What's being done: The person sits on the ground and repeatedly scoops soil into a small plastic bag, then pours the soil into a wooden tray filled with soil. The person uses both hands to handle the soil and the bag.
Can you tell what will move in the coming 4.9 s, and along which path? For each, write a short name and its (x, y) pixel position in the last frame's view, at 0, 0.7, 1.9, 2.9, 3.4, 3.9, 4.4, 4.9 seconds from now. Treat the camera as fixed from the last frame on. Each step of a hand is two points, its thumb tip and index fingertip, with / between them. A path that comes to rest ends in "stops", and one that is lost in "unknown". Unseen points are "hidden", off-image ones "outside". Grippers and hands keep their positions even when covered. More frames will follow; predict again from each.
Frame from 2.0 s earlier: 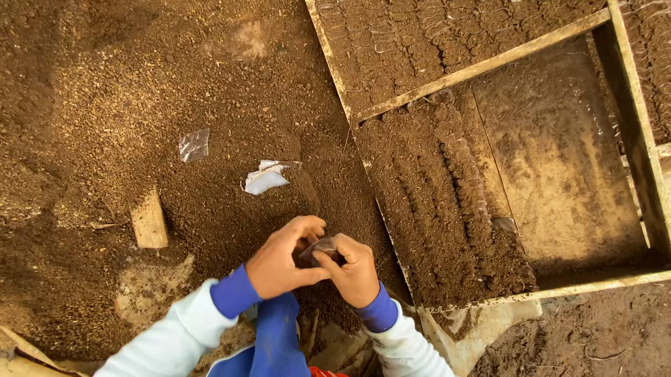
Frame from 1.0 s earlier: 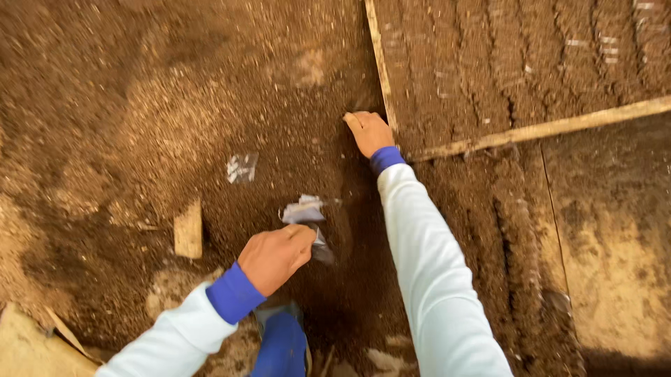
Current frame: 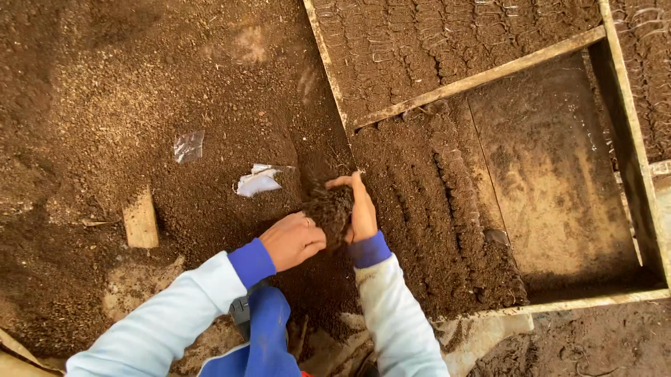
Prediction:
small clear plastic bag: (326, 237) (335, 217) (317, 253) (497, 221) (495, 227) stops
small clear plastic bag: hidden hidden hidden (264, 180) (277, 214) (309, 224) (311, 240) (319, 240)
left hand: (325, 243)/(324, 249) (334, 229)/(330, 231) (322, 267)/(328, 251) (259, 186)/(255, 183) (270, 210)/(279, 203) (297, 218)/(294, 216) (305, 233)/(303, 233) (323, 233)/(329, 232)
right hand: (358, 174)/(331, 183) (347, 175)/(329, 185) (310, 256)/(319, 259) (513, 227)/(493, 218) (350, 186)/(365, 139) (298, 226)/(306, 226) (308, 239)/(297, 251) (312, 164)/(309, 162)

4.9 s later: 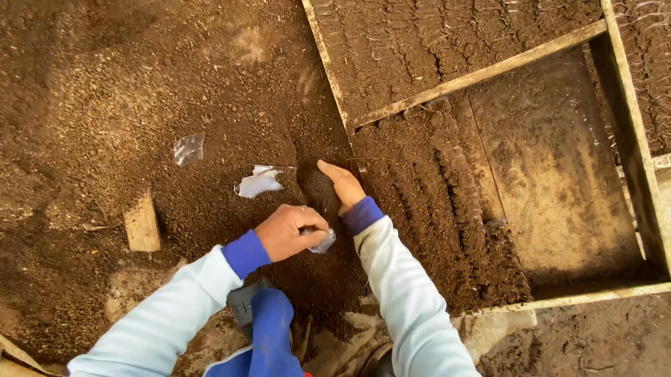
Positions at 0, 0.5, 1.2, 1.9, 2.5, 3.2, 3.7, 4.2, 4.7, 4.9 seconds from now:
small clear plastic bag: (321, 240) (328, 233) (336, 224) (322, 248) (324, 246) (511, 192) (495, 215) stops
small clear plastic bag: hidden hidden hidden (335, 174) (335, 174) (335, 174) (335, 174) (321, 207) (310, 229) (329, 232)
left hand: (324, 233)/(331, 231) (336, 235)/(338, 233) (323, 235)/(321, 231) (331, 264)/(329, 235) (334, 258)/(324, 235) (318, 255)/(335, 218) (327, 250)/(342, 233) (326, 218)/(310, 204) (306, 222)/(308, 219) (327, 217)/(330, 215)
right hand: (312, 164)/(310, 162) (341, 173)/(331, 176) (341, 170)/(328, 174) (313, 257)/(322, 250) (334, 215)/(337, 213) (512, 197)/(503, 194) (376, 187)/(362, 168) (331, 212)/(333, 218) (369, 229)/(375, 214) (351, 212)/(341, 196)

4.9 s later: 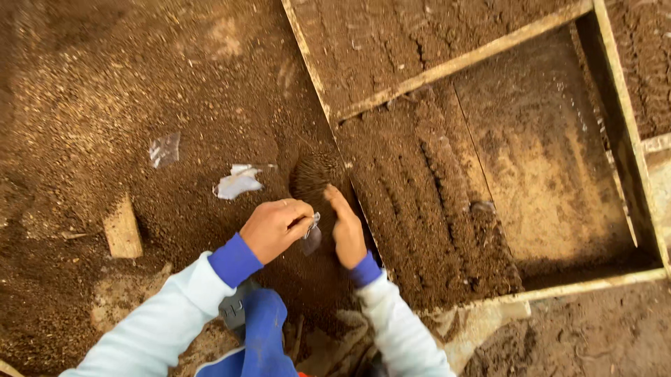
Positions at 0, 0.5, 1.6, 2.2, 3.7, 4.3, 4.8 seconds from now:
small clear plastic bag: (311, 234) (321, 243) (297, 225) (320, 232) (298, 250) (331, 251) (477, 201)
left hand: (311, 218)/(314, 216) (309, 236)/(316, 237) (285, 231)/(293, 225) (318, 228)/(319, 228) (307, 261)/(310, 249) (307, 253)/(316, 203) (262, 223)/(269, 218)
right hand: (336, 211)/(326, 195) (334, 230)/(322, 242) (314, 154)/(316, 151) (320, 152)/(320, 165) (296, 253)/(299, 251) (335, 262)/(327, 236) (476, 214)/(478, 181)

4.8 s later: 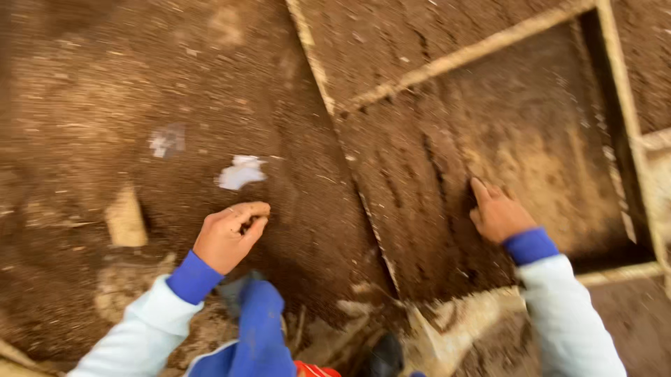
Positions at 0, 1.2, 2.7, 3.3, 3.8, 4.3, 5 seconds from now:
stack of small plastic bags: (241, 173) (286, 236) outside outside outside outside outside
left hand: (262, 219)/(269, 214) (258, 217)/(279, 201) outside/(554, 334) outside outside outside outside
right hand: (472, 212)/(475, 179) (287, 248)/(293, 232) outside outside outside outside outside

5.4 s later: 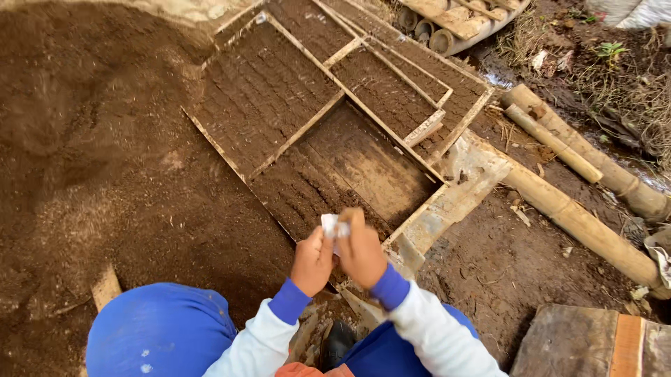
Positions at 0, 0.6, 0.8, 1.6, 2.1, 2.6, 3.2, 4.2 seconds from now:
stack of small plastic bags: (334, 228) (338, 231) (347, 239) (334, 219) (322, 224) (330, 240) (338, 234) (278, 148)
left hand: (326, 236)/(335, 233) (329, 235)/(330, 247) (341, 241)/(343, 250) (320, 227)/(324, 234) (335, 219)/(333, 214) (334, 257)/(336, 213) (333, 238)/(335, 243) (265, 156)/(260, 159)
right hand: (340, 226)/(338, 226) (343, 235)/(342, 238) (352, 216)/(356, 233) (351, 223)/(338, 232) (339, 234)/(342, 237) (334, 244)/(330, 230) (346, 218)/(338, 220) (279, 162)/(267, 165)

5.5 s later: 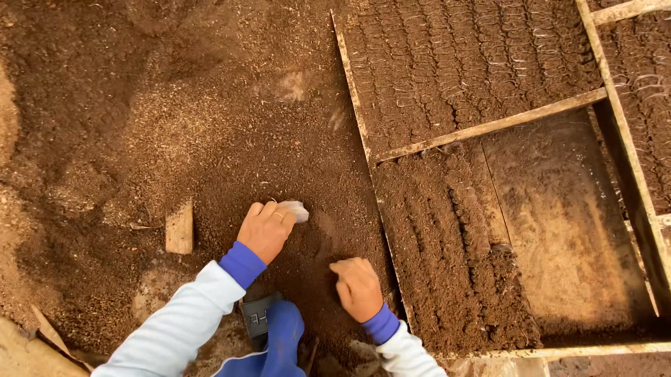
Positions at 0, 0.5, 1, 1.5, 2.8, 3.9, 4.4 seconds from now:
small clear plastic bag: hidden (308, 215) (340, 223) (341, 246) (330, 248) (495, 234) (495, 234)
small clear plastic bag: hidden hidden hidden hidden hidden (316, 231) (337, 241)
left hand: (285, 220)/(285, 223) (310, 219)/(310, 222) (342, 240)/(339, 239) (335, 255)/(330, 255) (338, 268)/(344, 235) (316, 223)/(322, 223) (339, 250)/(340, 250)
right hand: (344, 274)/(332, 269) (302, 135)/(309, 142) (359, 177)/(334, 174) (370, 212)/(362, 202) (337, 263)/(339, 239) (339, 175)/(350, 152) (350, 192)/(343, 194)

